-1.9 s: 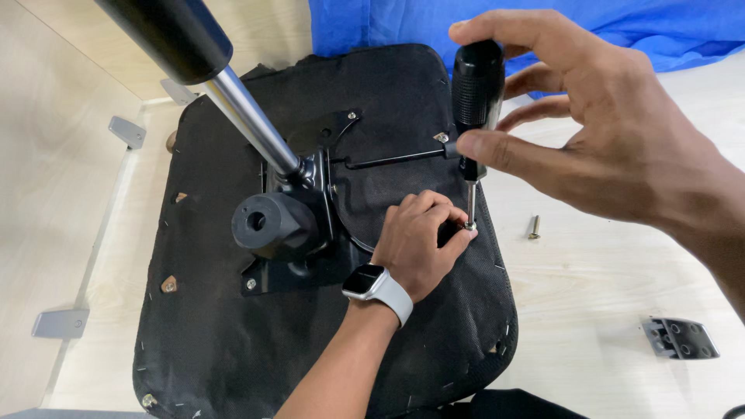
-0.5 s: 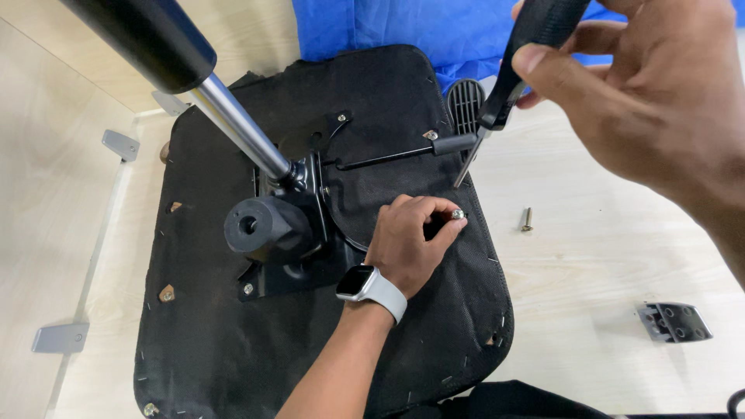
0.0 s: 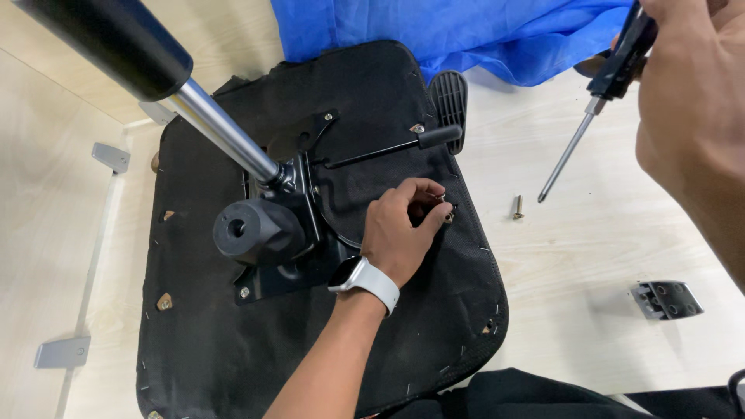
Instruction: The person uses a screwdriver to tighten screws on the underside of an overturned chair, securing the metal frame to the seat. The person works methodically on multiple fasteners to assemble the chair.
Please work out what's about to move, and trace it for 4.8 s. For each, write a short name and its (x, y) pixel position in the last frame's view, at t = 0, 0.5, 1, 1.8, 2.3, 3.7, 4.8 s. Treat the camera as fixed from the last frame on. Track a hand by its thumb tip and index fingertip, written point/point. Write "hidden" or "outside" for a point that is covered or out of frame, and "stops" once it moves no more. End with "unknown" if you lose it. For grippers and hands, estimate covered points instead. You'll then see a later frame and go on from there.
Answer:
black-handled screwdriver: (611, 79) (622, 145) (594, 210) (573, 233) (577, 229) (549, 147) (527, 35)
silver screw: (443, 200) (485, 177) hidden hidden hidden (517, 202) (517, 202)
left hand: (449, 206)/(439, 194) (501, 190)/(493, 180) (520, 182)/(509, 169) (536, 211)/(516, 192) (531, 196)/(516, 186) (445, 167)/(416, 121) (430, 138)/(424, 146)
right hand: outside/(632, 7) (633, 90)/(661, 23) (550, 164)/(583, 137) (529, 200)/(557, 172) (536, 195)/(559, 164) (527, 81)/(528, 66) outside/(543, 23)

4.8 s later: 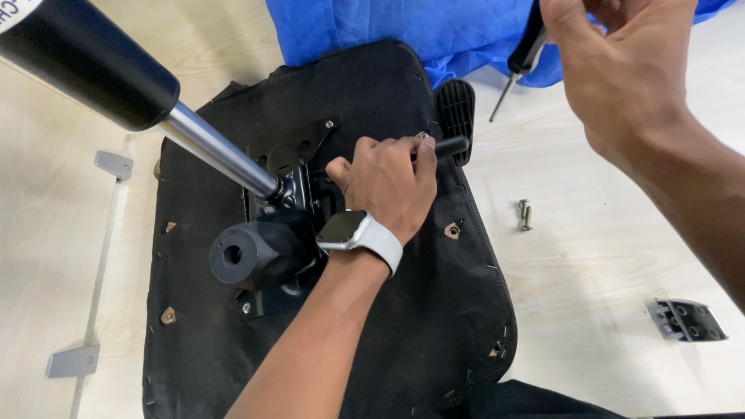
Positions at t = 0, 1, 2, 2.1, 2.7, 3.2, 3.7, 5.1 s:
black-handled screwdriver: (533, 37) (419, 47) (408, 47) (407, 49) (399, 42) stops
left hand: (429, 147)/(424, 154) (418, 146)/(412, 129) (418, 146)/(413, 127) (418, 146)/(413, 128) (417, 141)/(415, 132) (418, 142)/(413, 133) (416, 143)/(411, 134) (410, 150)/(411, 124)
right hand: outside/(551, 23) (411, 24)/(432, 42) (400, 25)/(414, 10) (403, 33)/(419, 16) (400, 16)/outside (378, 20)/outside (384, 0)/outside (389, 4)/outside

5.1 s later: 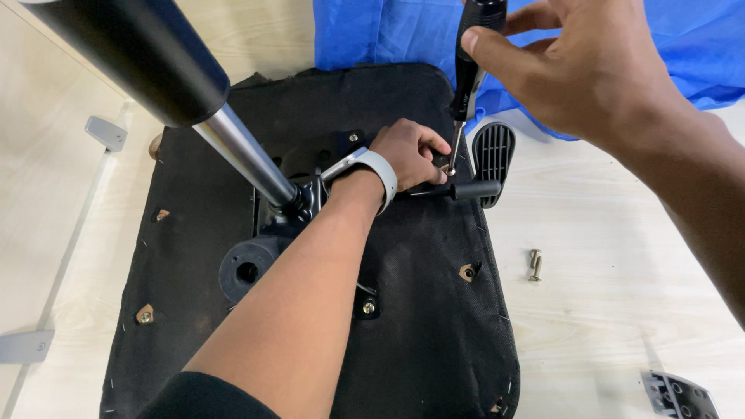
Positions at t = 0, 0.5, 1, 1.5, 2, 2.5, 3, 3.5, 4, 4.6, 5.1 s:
left hand: (442, 182)/(446, 154) (441, 188)/(444, 139) (441, 189)/(445, 139) (442, 190)/(446, 139) (442, 189)/(445, 139) (442, 189)/(446, 138) (442, 189)/(446, 139) (443, 189)/(445, 139) (444, 188)/(446, 140) (444, 179)/(448, 164) (444, 172)/(444, 165)
right hand: (478, 43)/(482, 11) (470, 45)/(494, 15) (469, 47)/(473, 11) (461, 52)/(474, 17) (476, 38)/(475, 12) (476, 50)/(495, 24) (509, 38)/(498, 25) (479, 39)/(487, 20) (469, 41)/(484, 21) (463, 43)/(467, 29) (477, 40)/outside

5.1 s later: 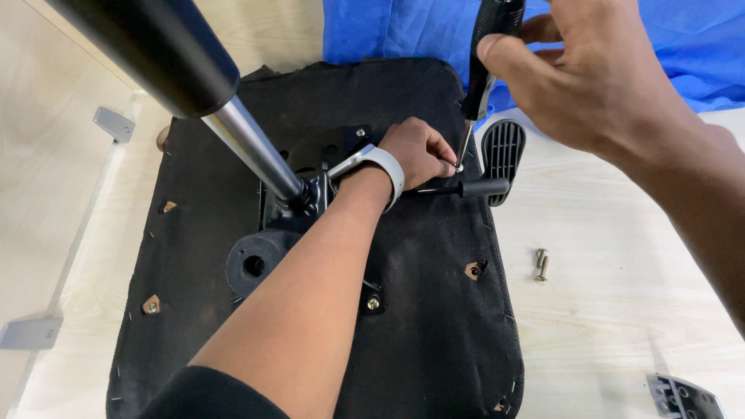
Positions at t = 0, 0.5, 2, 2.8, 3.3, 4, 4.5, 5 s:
right hand: (490, 40)/outside (485, 52)/(483, 22) (460, 54)/(481, 17) (482, 37)/(500, 23) (495, 43)/(498, 37) (501, 40)/(502, 36) (513, 51)/(510, 42) (481, 54)/(506, 36)

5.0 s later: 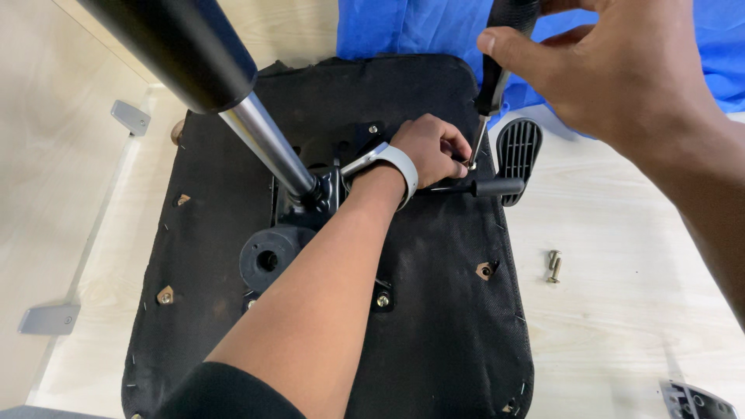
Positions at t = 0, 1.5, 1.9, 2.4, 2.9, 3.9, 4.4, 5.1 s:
right hand: (501, 48)/(529, 28) (490, 49)/(504, 35) (517, 40)/(513, 23) (489, 46)/(488, 15) (505, 43)/(510, 16) (508, 40)/(506, 3) (502, 33)/(501, 2) (486, 39)/(503, 4)

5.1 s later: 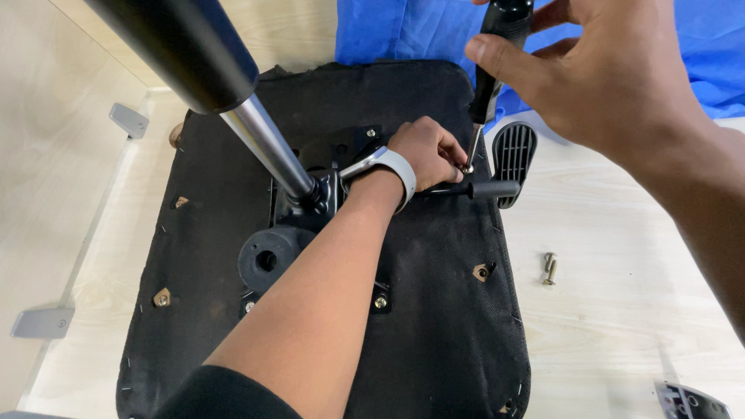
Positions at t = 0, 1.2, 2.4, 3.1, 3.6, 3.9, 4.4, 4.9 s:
right hand: (482, 47)/(498, 14) (506, 42)/(504, 17) (491, 46)/(503, 31) (507, 44)/(503, 15) (479, 52)/(483, 4) (488, 51)/(486, 2) (482, 47)/(505, 2) (487, 48)/(495, 7)

